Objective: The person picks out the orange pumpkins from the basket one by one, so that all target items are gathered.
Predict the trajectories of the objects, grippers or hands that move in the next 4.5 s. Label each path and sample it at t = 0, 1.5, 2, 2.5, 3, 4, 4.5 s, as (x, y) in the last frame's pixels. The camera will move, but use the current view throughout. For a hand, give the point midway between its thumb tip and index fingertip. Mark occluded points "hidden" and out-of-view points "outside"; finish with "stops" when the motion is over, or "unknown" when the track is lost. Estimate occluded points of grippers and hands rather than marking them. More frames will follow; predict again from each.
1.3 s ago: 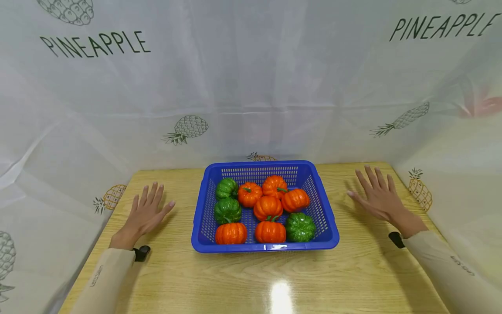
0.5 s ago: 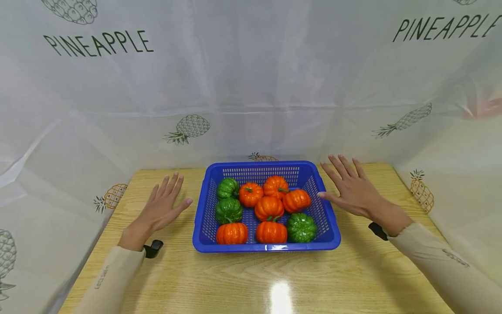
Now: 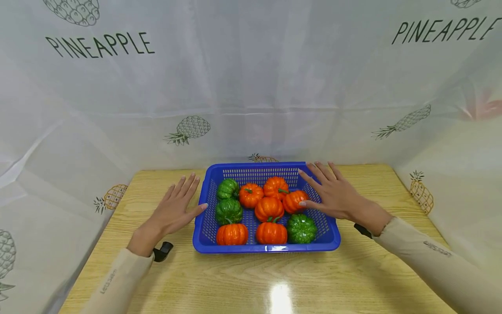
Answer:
orange toy pumpkin: (296, 201) (295, 203) (296, 204) (295, 203) (299, 195) (324, 181) (341, 177)
right hand: (303, 188) (299, 204) (301, 205) (301, 205) (309, 197) (337, 185) (354, 182)

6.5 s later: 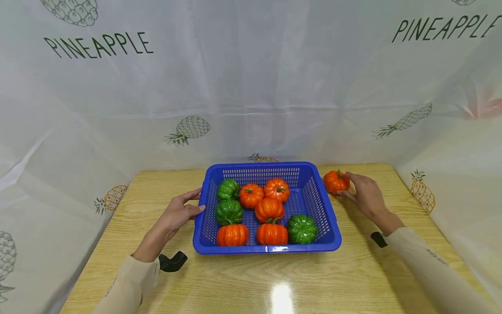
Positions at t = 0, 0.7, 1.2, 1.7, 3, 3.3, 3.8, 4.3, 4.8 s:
orange toy pumpkin: (276, 190) (276, 190) (276, 190) (276, 190) (280, 191) (284, 186) (300, 182) (321, 179) (347, 178)
right hand: (347, 185) (308, 180) (284, 191) (277, 196) (281, 195) (287, 187) (303, 185) (328, 181) (354, 181)

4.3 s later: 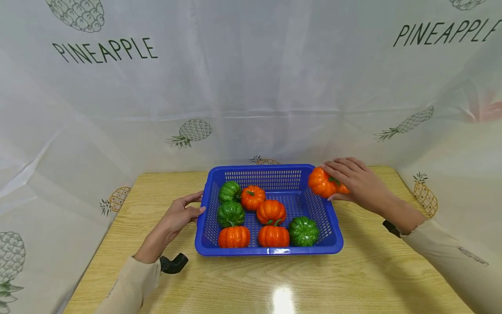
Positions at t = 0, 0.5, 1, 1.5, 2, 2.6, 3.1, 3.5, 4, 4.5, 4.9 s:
orange toy pumpkin: (322, 181) (348, 180) (364, 184) (370, 186) (368, 188) stops
right hand: (329, 184) (356, 184) (372, 187) (379, 189) (374, 192) (375, 192) (372, 192) (371, 191) (366, 180) (329, 177) (297, 190)

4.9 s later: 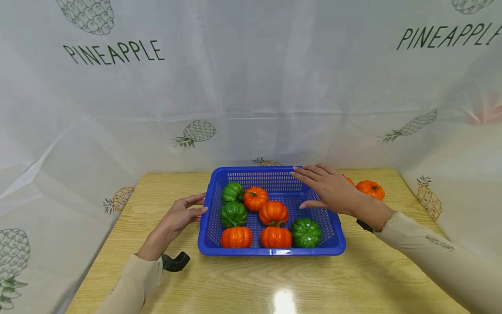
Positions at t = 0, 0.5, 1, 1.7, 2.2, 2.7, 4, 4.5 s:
orange toy pumpkin: (273, 214) (273, 214) (273, 214) (273, 215) (273, 213) (279, 206) (326, 196) (348, 194)
right hand: (299, 191) (278, 210) (273, 219) (273, 226) (273, 221) (279, 210) (330, 199) (354, 198)

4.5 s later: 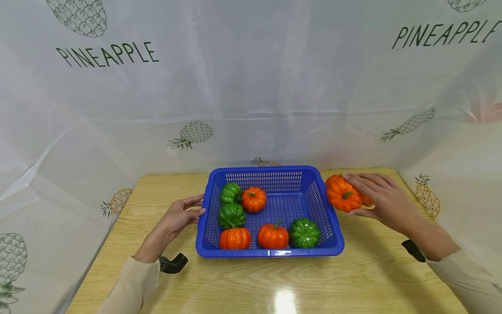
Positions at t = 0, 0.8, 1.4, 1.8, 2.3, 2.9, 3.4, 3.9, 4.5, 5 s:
orange toy pumpkin: (345, 194) (356, 205) (351, 212) (350, 211) (350, 210) (346, 212) stops
right hand: (352, 197) (361, 207) (353, 214) (355, 212) (358, 209) (362, 208) (350, 191) (305, 188) (272, 197) (260, 202)

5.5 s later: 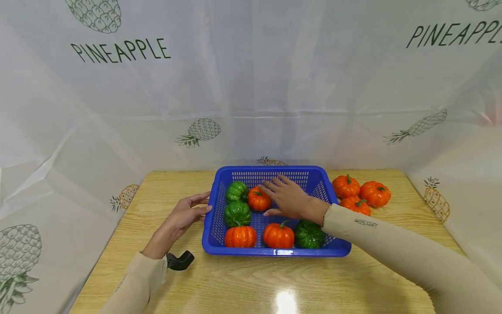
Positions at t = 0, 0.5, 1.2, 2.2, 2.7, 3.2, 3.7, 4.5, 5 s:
orange toy pumpkin: (260, 199) (260, 199) (262, 203) (281, 193) (302, 191) (323, 190) (349, 192) (379, 199) (391, 206)
right hand: (263, 202) (262, 201) (262, 205) (283, 195) (304, 193) (328, 192) (357, 195) (390, 204) (402, 212)

